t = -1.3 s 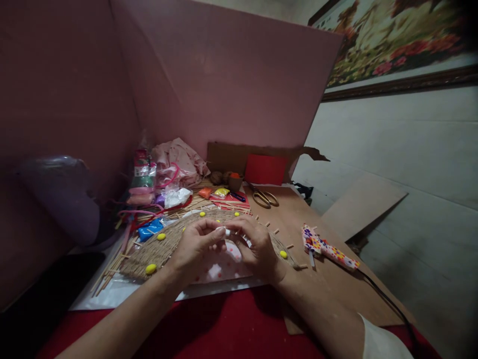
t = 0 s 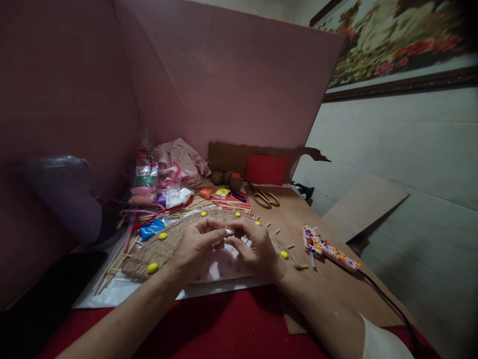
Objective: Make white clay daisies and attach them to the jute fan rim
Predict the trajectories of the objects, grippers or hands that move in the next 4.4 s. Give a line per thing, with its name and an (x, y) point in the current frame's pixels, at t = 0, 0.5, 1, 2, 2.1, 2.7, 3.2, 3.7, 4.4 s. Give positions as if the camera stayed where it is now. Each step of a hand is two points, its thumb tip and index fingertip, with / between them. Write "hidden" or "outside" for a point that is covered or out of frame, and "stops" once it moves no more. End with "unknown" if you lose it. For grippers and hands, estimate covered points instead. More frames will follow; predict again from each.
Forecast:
white clay lump: hidden hidden hidden hidden hidden hidden hidden (215, 245) (212, 231)
left hand: (230, 231)/(224, 230) (230, 236)/(221, 227) (228, 224)/(225, 233) (220, 229)/(219, 234) (213, 226)/(216, 223) (226, 232)/(227, 226) (231, 230)/(227, 240) (231, 228)/(229, 238) (228, 231)/(223, 215)
right hand: (229, 237)/(226, 232) (227, 240)/(223, 240) (233, 226)/(231, 225) (230, 232)/(230, 234) (235, 226)/(232, 223) (237, 222)/(238, 226) (227, 238)/(228, 228) (229, 231)/(227, 225) (236, 230)/(233, 228)

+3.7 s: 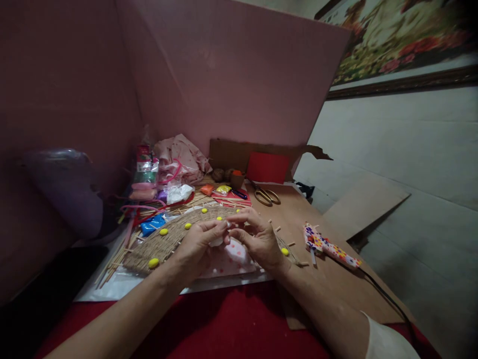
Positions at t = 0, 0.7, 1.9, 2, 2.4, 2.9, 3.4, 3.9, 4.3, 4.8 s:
white clay lump: (217, 241) (214, 227) hidden hidden hidden hidden hidden hidden hidden hidden
small white clay petal: (229, 227) (235, 223) (237, 222) (231, 224) (232, 224) (233, 224) (229, 226) (231, 226) hidden hidden
left hand: (233, 225)/(230, 235) (229, 227)/(224, 212) (228, 227)/(224, 211) (228, 226)/(224, 211) (230, 227)/(226, 213) (230, 229)/(223, 213) (230, 228)/(223, 213) (230, 222)/(231, 220) (231, 223)/(225, 231) (231, 223)/(227, 234)
right hand: (230, 228)/(228, 222) (237, 227)/(234, 225) (240, 226)/(236, 225) (238, 227)/(234, 227) (238, 231)/(233, 228) (240, 230)/(234, 229) (239, 231)/(233, 230) (239, 232)/(233, 229) (236, 232)/(229, 234) (237, 233)/(227, 228)

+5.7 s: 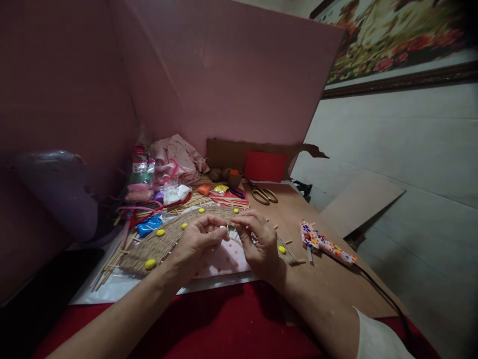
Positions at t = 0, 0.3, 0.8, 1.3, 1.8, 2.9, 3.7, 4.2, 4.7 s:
white clay lump: hidden hidden (222, 228) (221, 227) (208, 249) hidden hidden hidden hidden
small white clay petal: (229, 228) (231, 224) (228, 225) hidden hidden hidden (281, 232) (275, 253) (281, 255)
left hand: (230, 229)/(226, 226) (223, 220)/(225, 229) (230, 230)/(225, 220) (228, 228)/(224, 223) (226, 221)/(223, 230) (228, 222)/(221, 235) (243, 259)/(250, 261) (276, 249)/(270, 266) (287, 251)/(275, 268)
right hand: (238, 226)/(230, 222) (237, 226)/(230, 224) (236, 229)/(228, 227) (237, 229)/(228, 227) (232, 232)/(225, 226) (229, 232)/(225, 229) (281, 234)/(279, 232) (278, 257)/(273, 250) (282, 259)/(283, 261)

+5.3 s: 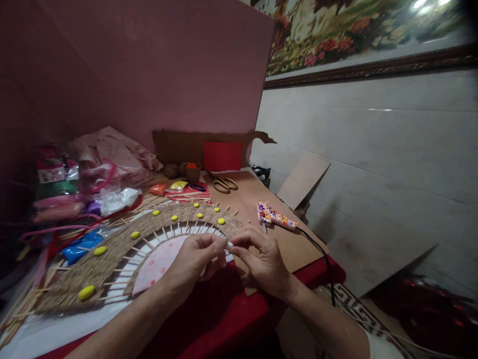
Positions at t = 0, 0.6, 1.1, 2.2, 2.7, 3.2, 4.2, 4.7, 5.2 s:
small white clay petal: (229, 244) (232, 246) (248, 231) stops
left hand: (229, 239)/(225, 258) (229, 241)/(229, 248) (220, 243)/(225, 243) (218, 245)/(227, 246) (219, 246)/(225, 248) (220, 246)/(225, 249) (220, 246)/(225, 249) (220, 246)/(226, 251) (221, 246)/(227, 244)
right hand: (231, 247)/(231, 249) (235, 248)/(233, 248) (250, 230)/(249, 232) (252, 234)/(248, 231) (257, 237)/(246, 236) (259, 241)/(245, 233) (259, 240)/(248, 236) (259, 242)/(248, 237) (258, 241)/(245, 230)

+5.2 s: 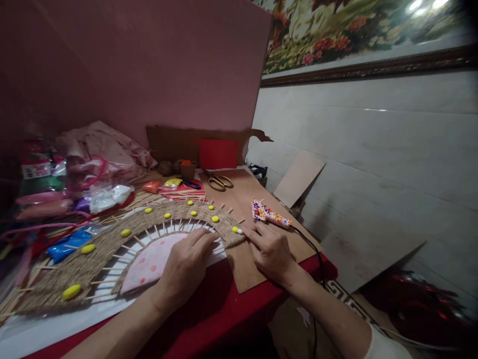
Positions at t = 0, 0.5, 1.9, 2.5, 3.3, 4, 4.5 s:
left hand: (213, 244)/(220, 242) (208, 240)/(214, 221) (225, 243)/(220, 238) (221, 245)/(214, 235) (223, 243)/(222, 247) (221, 243)/(217, 247) (221, 242)/(217, 248)
right hand: (252, 239)/(238, 229) (224, 255)/(220, 237) (227, 248)/(222, 250) (220, 250)/(217, 250) (221, 238)/(221, 236) (224, 239)/(222, 241) (230, 242)/(223, 241)

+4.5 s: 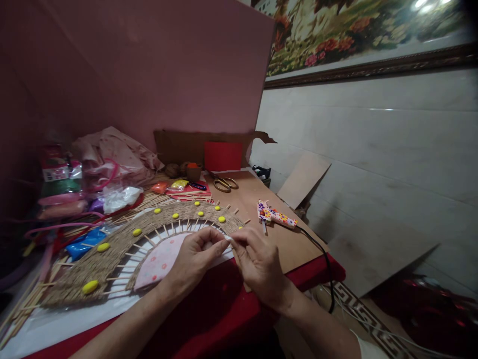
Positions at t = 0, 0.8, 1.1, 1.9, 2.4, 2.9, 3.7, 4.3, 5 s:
right hand: (237, 241)/(231, 240) (229, 242)/(227, 242) (229, 245)/(222, 243) (233, 243)/(224, 234) (231, 245)/(225, 241) (226, 247)/(221, 242) (225, 246)/(220, 242) (224, 244)/(220, 243) (225, 244)/(221, 239)

